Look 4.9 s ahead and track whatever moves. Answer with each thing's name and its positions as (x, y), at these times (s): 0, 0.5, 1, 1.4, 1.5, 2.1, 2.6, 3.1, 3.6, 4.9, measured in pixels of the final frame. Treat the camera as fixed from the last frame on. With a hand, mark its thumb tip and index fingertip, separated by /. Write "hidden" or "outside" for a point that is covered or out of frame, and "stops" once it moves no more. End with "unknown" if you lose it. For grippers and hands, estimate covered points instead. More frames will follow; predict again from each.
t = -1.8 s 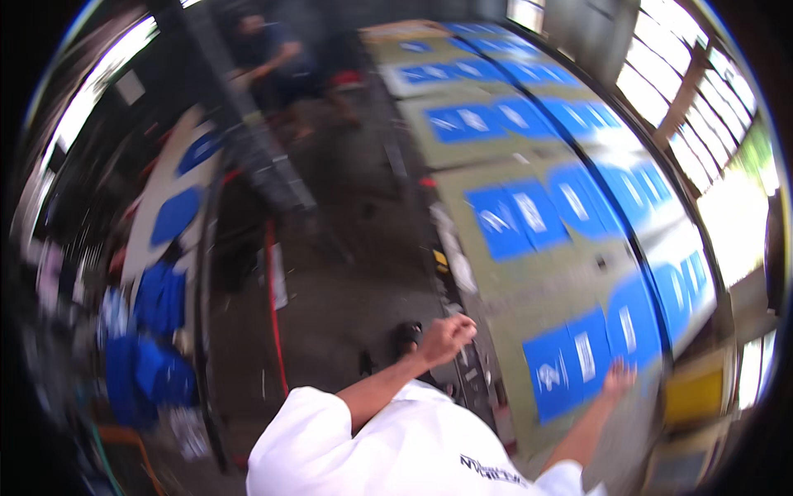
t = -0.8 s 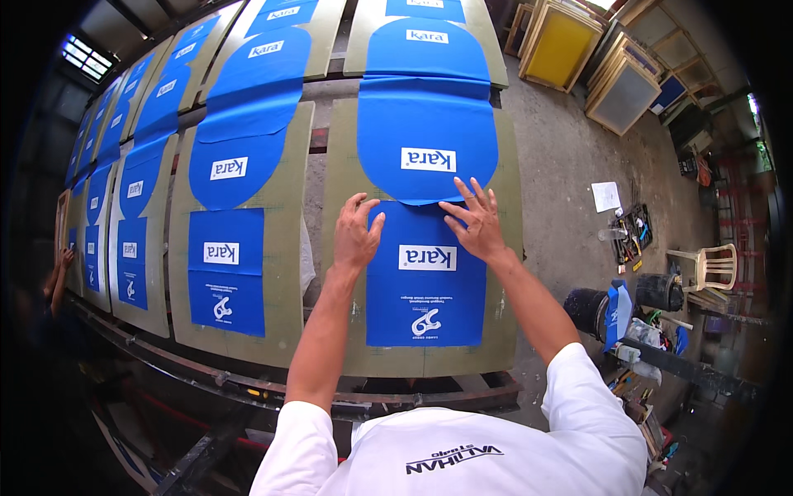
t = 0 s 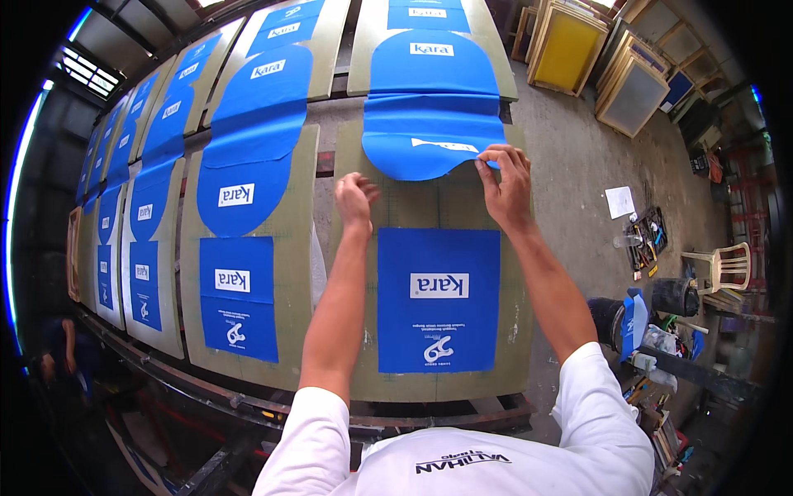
rounded blue fabric panel with Kara logo: (434, 139) (432, 158) (424, 166) (436, 208) (441, 243) outside outside outside outside outside
left hand: (360, 167)/(358, 171) (372, 145)/(386, 145) (350, 146)/(367, 147) (317, 161)/(337, 173) (270, 215)/(298, 214) outside outside outside outside outside
right hand: (480, 162)/(484, 160) (464, 211)/(443, 230) (493, 208)/(459, 204) (542, 207)/(522, 198) (573, 223)/(549, 205) outside outside outside outside outside

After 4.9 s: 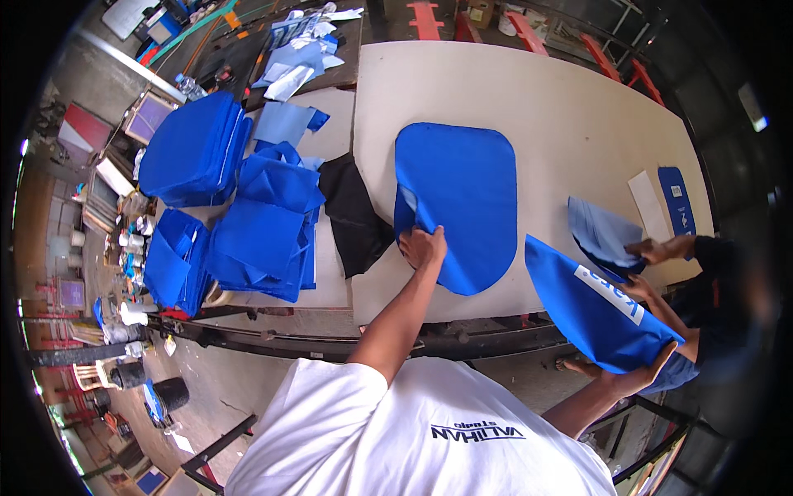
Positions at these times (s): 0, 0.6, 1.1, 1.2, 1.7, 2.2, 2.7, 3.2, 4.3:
rounded blue fabric panel with Kara logo: (597, 310) (559, 311) (566, 308) (574, 283) (588, 160) (606, 173) (558, 202) stops
left hand: (437, 230)/(414, 232) (414, 218)/(393, 219) (427, 211)/(407, 222) (417, 215)/(391, 223) (503, 110)/(530, 132) (572, 162)/(576, 171) (523, 228)/(514, 234) (428, 268)/(420, 245) (393, 280)/(399, 284)
right hand: (668, 351)/(668, 331) (642, 342)/(643, 322) (656, 329)/(644, 306) (662, 295)/(659, 278) (668, 144)/(657, 131) (660, 206)/(647, 196) (596, 257)/(592, 257) (534, 264)/(530, 263) (487, 237)/(488, 239)

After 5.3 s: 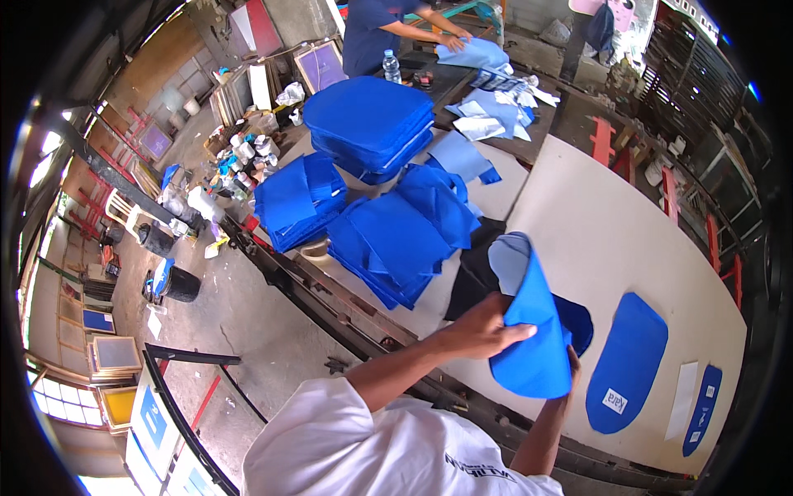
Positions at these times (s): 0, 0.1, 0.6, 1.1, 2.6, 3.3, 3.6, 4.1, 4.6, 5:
rounded blue fabric panel with Kara logo: (626, 363) (626, 363) (626, 363) (626, 363) (626, 363) (627, 359) (633, 357) (607, 339) (557, 333) (557, 333)
plain rounded blue fabric panel: (535, 329) (517, 314) (361, 103) (364, 114) stops
black cloth: (473, 269) (473, 269) (473, 269) (473, 269) (473, 269) (473, 269) (473, 269) (473, 269) (473, 269) (486, 289)
left hand: (531, 332)/(531, 319) (476, 300)/(481, 289) (310, 69)/(315, 67) (310, 112)/(313, 112) (326, 151)/(339, 161) (525, 373)/(523, 376) (583, 369)/(574, 379) (535, 319)/(531, 314) (485, 277)/(470, 268) (510, 227)/(505, 219)
right hand: (570, 346)/(559, 336) (571, 335)/(564, 325) (428, 110)/(436, 106) (408, 127)/(412, 131) (499, 399)/(498, 397) (605, 427)/(600, 428) (606, 407)/(604, 408) (570, 385)/(571, 385) (533, 388)/(533, 385) (532, 390)/(533, 388)

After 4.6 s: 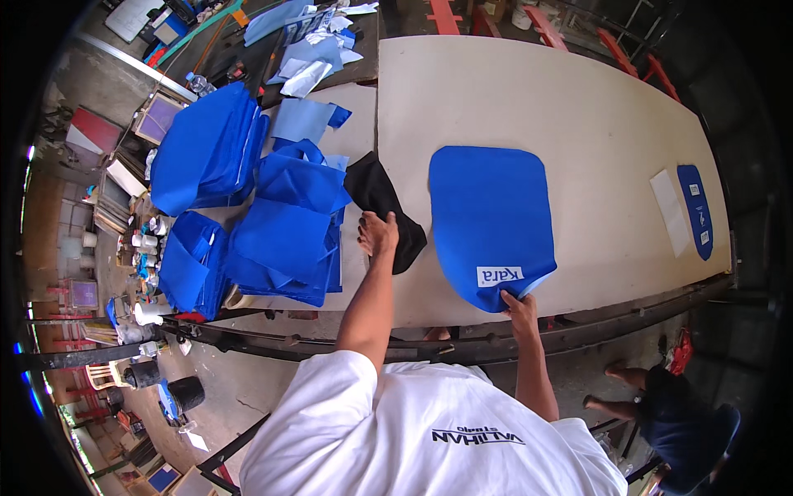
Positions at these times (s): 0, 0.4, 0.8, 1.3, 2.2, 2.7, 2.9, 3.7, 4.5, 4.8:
rounded blue fabric panel with Kara logo: (492, 226) (493, 224) (492, 228) (490, 221) (463, 217) (441, 221) (438, 216) hidden hidden hidden
black cloth: (387, 208) (396, 225) (397, 232) (332, 116) stops
left hand: (390, 214)/(371, 214) (380, 153)/(371, 149) (383, 157)/(382, 154) (292, 102)/(288, 100) (421, 257)/(410, 256) (393, 252)/(382, 247) (392, 252)/(383, 250) (314, 474)/(312, 468) outside outside
right hand: (505, 290)/(504, 285) (506, 291)/(506, 287) (513, 300)/(514, 296) (506, 294)/(509, 288) (495, 290)/(494, 288) (469, 299)/(474, 303) (473, 287)/(492, 287) (294, 479)/(297, 473) outside outside

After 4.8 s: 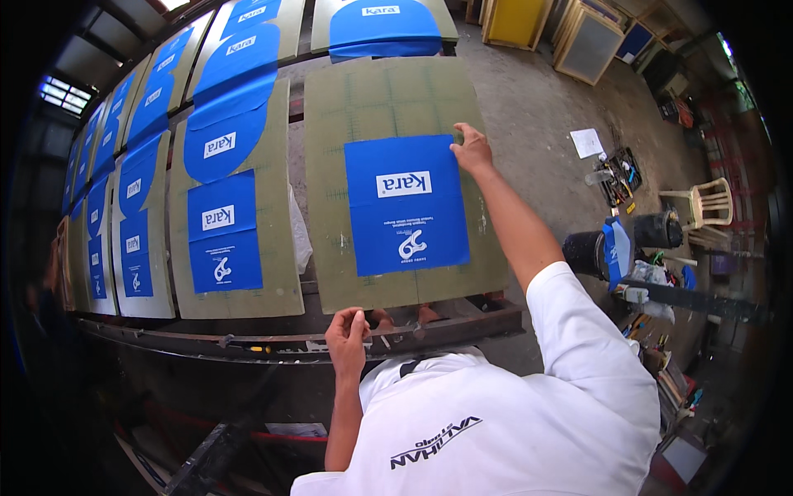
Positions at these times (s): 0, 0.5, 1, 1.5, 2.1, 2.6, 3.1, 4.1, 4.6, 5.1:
rectangular blue fabric piece with Kara logo: (403, 171) (404, 171) (391, 173) (325, 271) outside outside outside stops
left hand: (359, 311)/(363, 310) (355, 277)/(358, 277) (364, 162)/(362, 140) (304, 299)/(293, 295) outside outside outside outside (271, 486)/(270, 479) (308, 357)/(312, 345)
right hand: (457, 145)/(460, 130) (452, 142)/(454, 135) (448, 168)/(450, 164) (424, 213)/(430, 200) (251, 490)/(241, 487) outside outside outside (288, 468)/(286, 461) (459, 241)/(464, 231)

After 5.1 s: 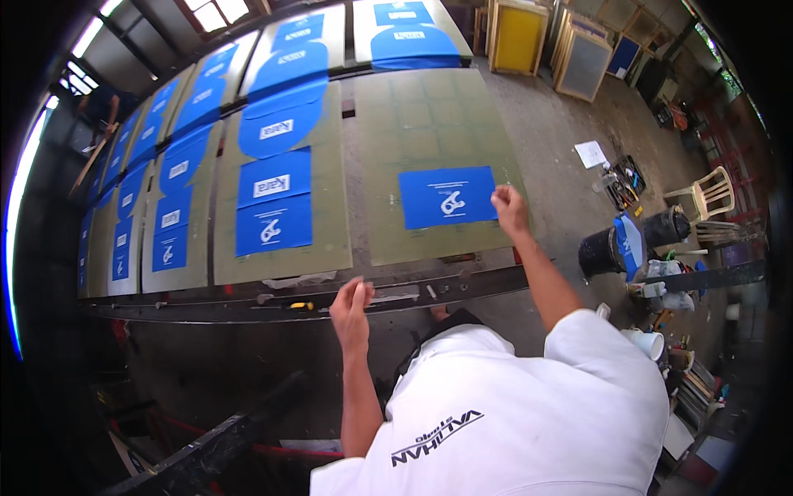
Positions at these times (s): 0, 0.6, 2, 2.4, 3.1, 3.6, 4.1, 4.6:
rectangular blue fabric piece with anniversary number logo: (449, 197) (447, 197) (345, 305) outside outside outside outside hidden
left hand: (357, 290)/(360, 283) (415, 237)/(416, 234) (342, 325)/(341, 321) outside outside outside outside (274, 488)/(275, 485)
right hand: (489, 198)/(492, 191) (485, 172)/(487, 166) (378, 224)/(381, 218) (257, 484)/(254, 481) outside outside outside (276, 444)/(275, 439)

